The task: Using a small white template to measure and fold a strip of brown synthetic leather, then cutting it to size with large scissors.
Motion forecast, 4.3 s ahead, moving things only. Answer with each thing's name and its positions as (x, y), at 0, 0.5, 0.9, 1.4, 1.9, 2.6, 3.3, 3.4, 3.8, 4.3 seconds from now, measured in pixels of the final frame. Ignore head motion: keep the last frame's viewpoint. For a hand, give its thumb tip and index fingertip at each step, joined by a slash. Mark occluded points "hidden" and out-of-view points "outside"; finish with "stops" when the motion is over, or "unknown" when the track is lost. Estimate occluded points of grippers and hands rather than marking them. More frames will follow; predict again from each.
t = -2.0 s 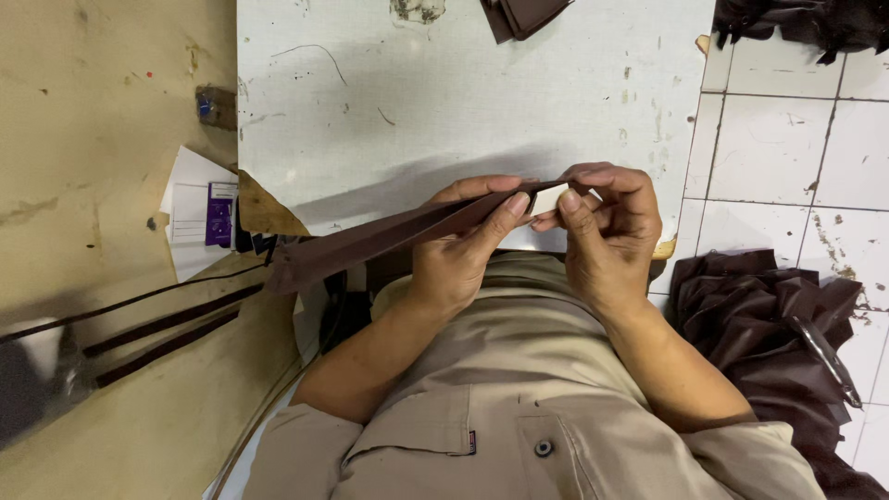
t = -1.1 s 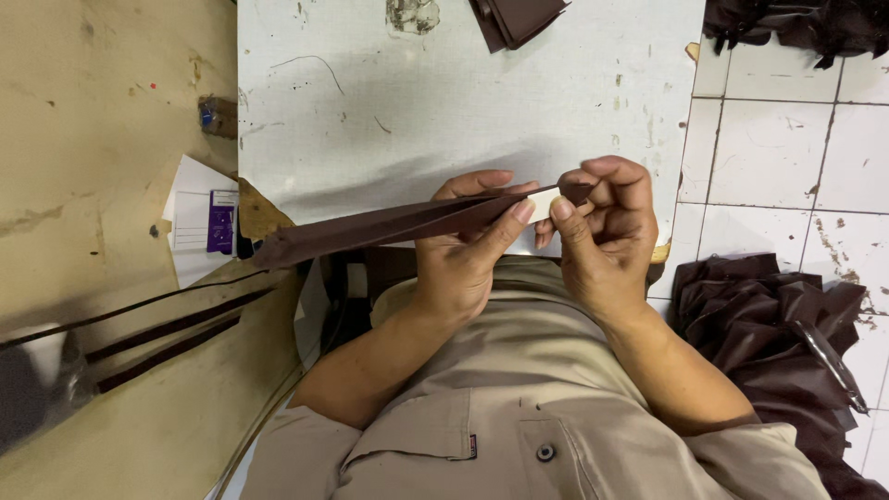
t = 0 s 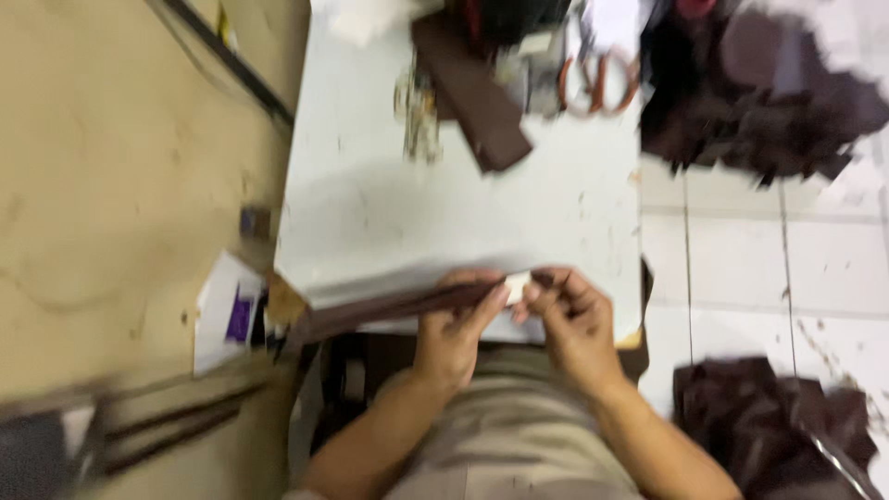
long brown leather strip: (417, 301) (414, 300) (410, 311) (406, 315) (406, 312) (403, 316) (406, 318) (407, 312) stops
small white template: (517, 287) (507, 291) (506, 307) stops
left hand: (505, 290)/(495, 274) (494, 292)/(490, 281) (497, 303)/(486, 290) (499, 308)/(487, 290) (492, 300)/(489, 295) (481, 293)/(485, 297) (501, 307)/(494, 294) (497, 306)/(490, 291) stops
right hand: (529, 285)/(531, 275) (517, 295)/(515, 281) (508, 309)/(510, 292) (515, 308)/(520, 282) (518, 309)/(522, 286) (517, 308)/(521, 283) (520, 309)/(525, 285) (520, 308)/(523, 287) (516, 307)/(519, 287) (552, 294)/(525, 289)

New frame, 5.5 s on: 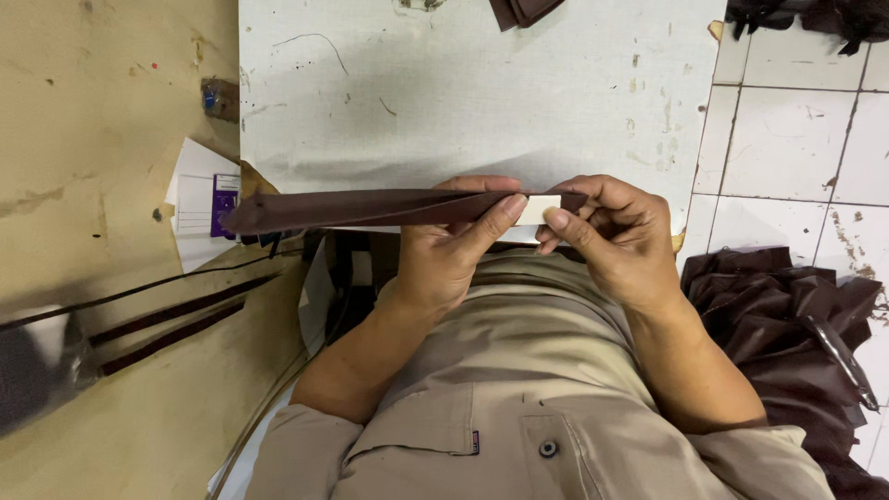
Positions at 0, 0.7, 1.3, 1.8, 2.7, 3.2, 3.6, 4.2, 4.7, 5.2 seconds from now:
long brown leather strip: (407, 207) (411, 215) (412, 220) (416, 227) (421, 226) (418, 221) (423, 222) (424, 220) (367, 205) (477, 180)
small white template: (539, 210) (542, 210) (541, 206) (544, 215) (540, 209) (536, 205) (535, 203) (534, 203) (527, 191) (531, 177)
left hand: (520, 204)/(509, 183) (522, 211)/(511, 177) (528, 203)/(521, 173) (536, 212)/(529, 183) (534, 211)/(517, 183) (518, 198)/(512, 176) (523, 203)/(508, 174) (498, 194)/(463, 145) (529, 219)/(526, 158) (517, 172)/(522, 174)
right hand: (550, 217)/(553, 200) (551, 213)/(553, 204) (553, 208)/(558, 179) (552, 215)/(557, 190) (546, 207)/(552, 189) (550, 198)/(553, 180) (546, 197)/(552, 179) (546, 198)/(547, 183) (539, 189)/(543, 182) (539, 179)/(541, 163)

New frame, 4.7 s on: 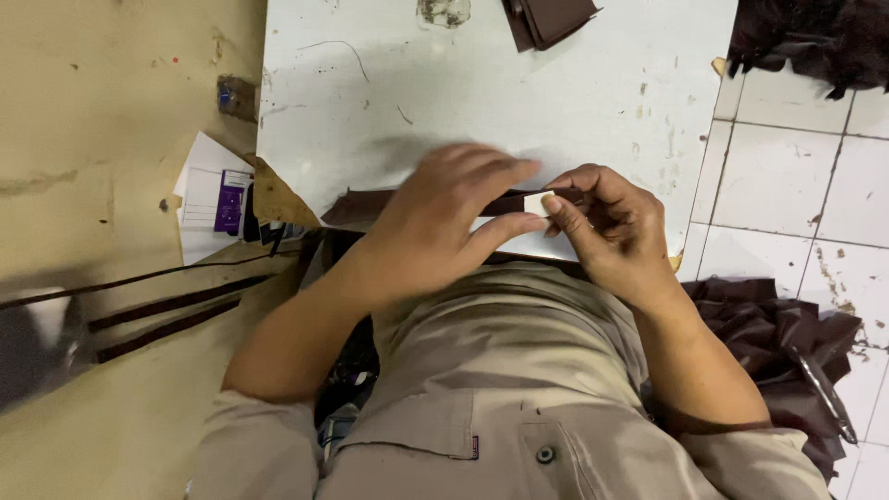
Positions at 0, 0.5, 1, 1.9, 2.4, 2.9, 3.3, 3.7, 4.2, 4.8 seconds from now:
long brown leather strip: (382, 207) (490, 190) (492, 184) (490, 188) (495, 182) (449, 154) (441, 146) (467, 145) (488, 168) (487, 168)
small white template: (538, 204) (543, 190) (544, 181) (549, 174) (547, 178) (493, 156) (480, 148) (508, 154) (537, 182) (533, 183)
large orange-handled scissors: hidden hidden hidden hidden hidden outside outside (633, 236) (595, 256) (590, 258)
left hand: (542, 229)/(541, 172) (531, 184)/(536, 187) (532, 175)/(539, 176) (535, 169)/(544, 166) (536, 175)/(541, 154) (487, 152)/(477, 163) (480, 145)/(470, 155) (498, 150)/(501, 157) (524, 175)/(526, 184) (521, 176)/(523, 186)
right hand: (549, 203)/(553, 196) (550, 193)/(552, 178) (545, 186)/(549, 180) (554, 178)/(559, 173) (550, 182)/(558, 174) outside outside (628, 264)/(617, 248) (587, 297)/(577, 262) (572, 290)/(579, 269)

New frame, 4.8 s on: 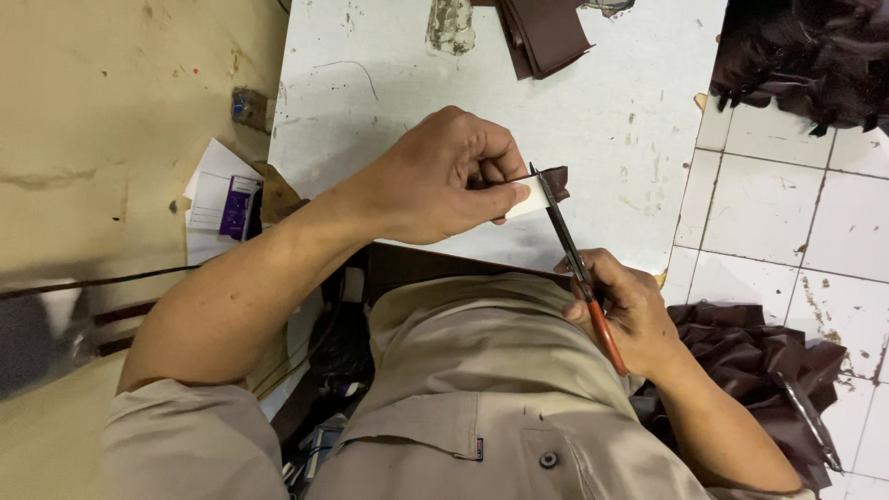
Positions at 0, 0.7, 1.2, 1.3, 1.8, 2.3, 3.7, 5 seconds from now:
long brown leather strip: (483, 182) (483, 190) (494, 195) (496, 190) (520, 187) (531, 228) (566, 108) (599, 127)
small white template: (525, 197) (529, 202) (543, 200) (548, 194) (580, 177) (592, 160) (475, 147) (493, 167)
large orange-handled scissors: (578, 271) (636, 212) (621, 170) (628, 163) (666, 157) (682, 127) (510, 249) (517, 249)
left hand: (514, 190)/(516, 199) (523, 200)/(527, 203) (540, 197)/(544, 200) (544, 187)/(545, 191) (584, 178)/(582, 171) (616, 163)/(586, 178) (463, 138)/(455, 137) (481, 157)/(475, 153)
right hand: (560, 300)/(567, 282) (587, 237)/(592, 220) (546, 206)/(579, 171) (552, 200)/(584, 165) (580, 186)/(626, 153) (601, 175)/(637, 132) (511, 266)/(484, 258) (504, 264)/(496, 255)

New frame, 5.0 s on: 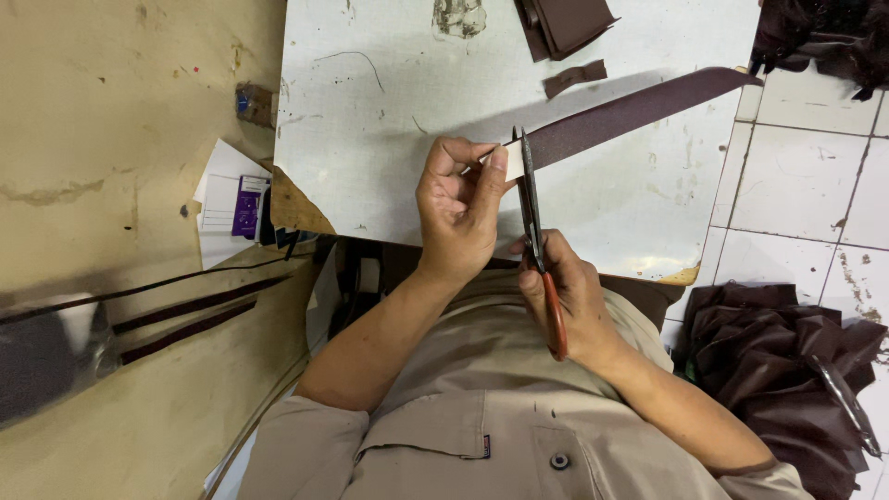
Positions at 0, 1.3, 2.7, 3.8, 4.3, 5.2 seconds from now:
long brown leather strip: (625, 112) (618, 100) (618, 100) (618, 100) (620, 95) (648, 120)
small white template: (510, 161) (522, 196) (434, 135) (434, 135) (434, 135) hidden
large orange-handled scissors: (538, 250) (607, 191) (589, 225) (569, 204) stops
small hexagonal brown leather piece: hidden hidden (432, 94) (402, 49) (419, 50) (404, 43)
left hand: (497, 155)/(490, 150) (508, 189)/(504, 176) (423, 99)/(413, 113) (394, 82)/(379, 58) (406, 55)/(401, 49) (475, 81)/(483, 119)
right hand: (524, 267)/(515, 255) (527, 215)/(567, 186) (590, 253)/(581, 208) (590, 167)/(558, 119) (565, 142)/(546, 124) (581, 146)/(573, 140)

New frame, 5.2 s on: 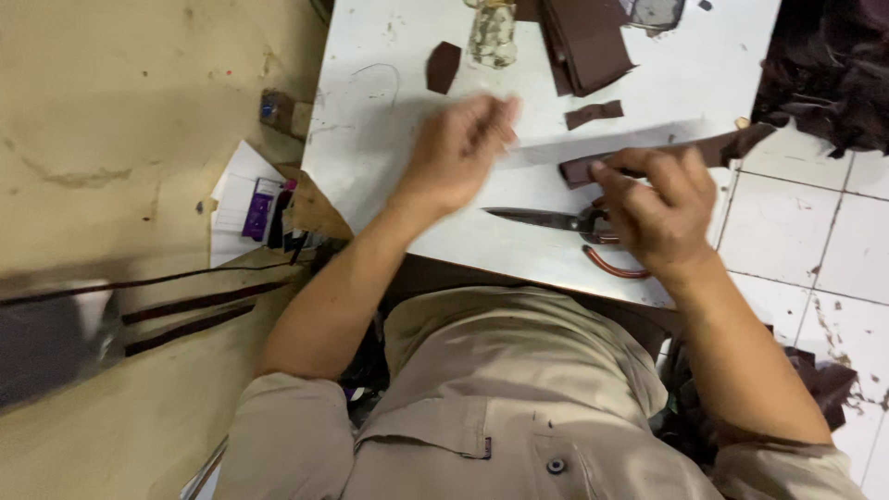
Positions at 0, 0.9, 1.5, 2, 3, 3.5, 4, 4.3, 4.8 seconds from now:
long brown leather strip: (667, 156) (589, 94) (640, 176) (671, 181) (666, 183) (670, 187) (671, 186) (669, 184) (656, 214)
small white template: hidden (470, 179) (613, 191) (581, 215) (574, 199) (574, 202) (577, 208) (569, 211) (579, 214)
left hand: (514, 107)/(512, 142) (496, 96)/(505, 96) (555, 180)/(566, 159) (571, 195)/(586, 173) (565, 202)/(589, 174) (566, 203)/(593, 164) (568, 207)/(593, 164) (568, 210)/(592, 167) (570, 219)/(593, 190)
right hand: (605, 175)/(597, 168) (475, 186)/(473, 175) (610, 182)/(615, 192) (579, 206)/(594, 189) (581, 216)/(581, 214) (586, 220)/(580, 208) (597, 224)/(585, 221) (598, 224)/(585, 224) (592, 227)/(594, 194)

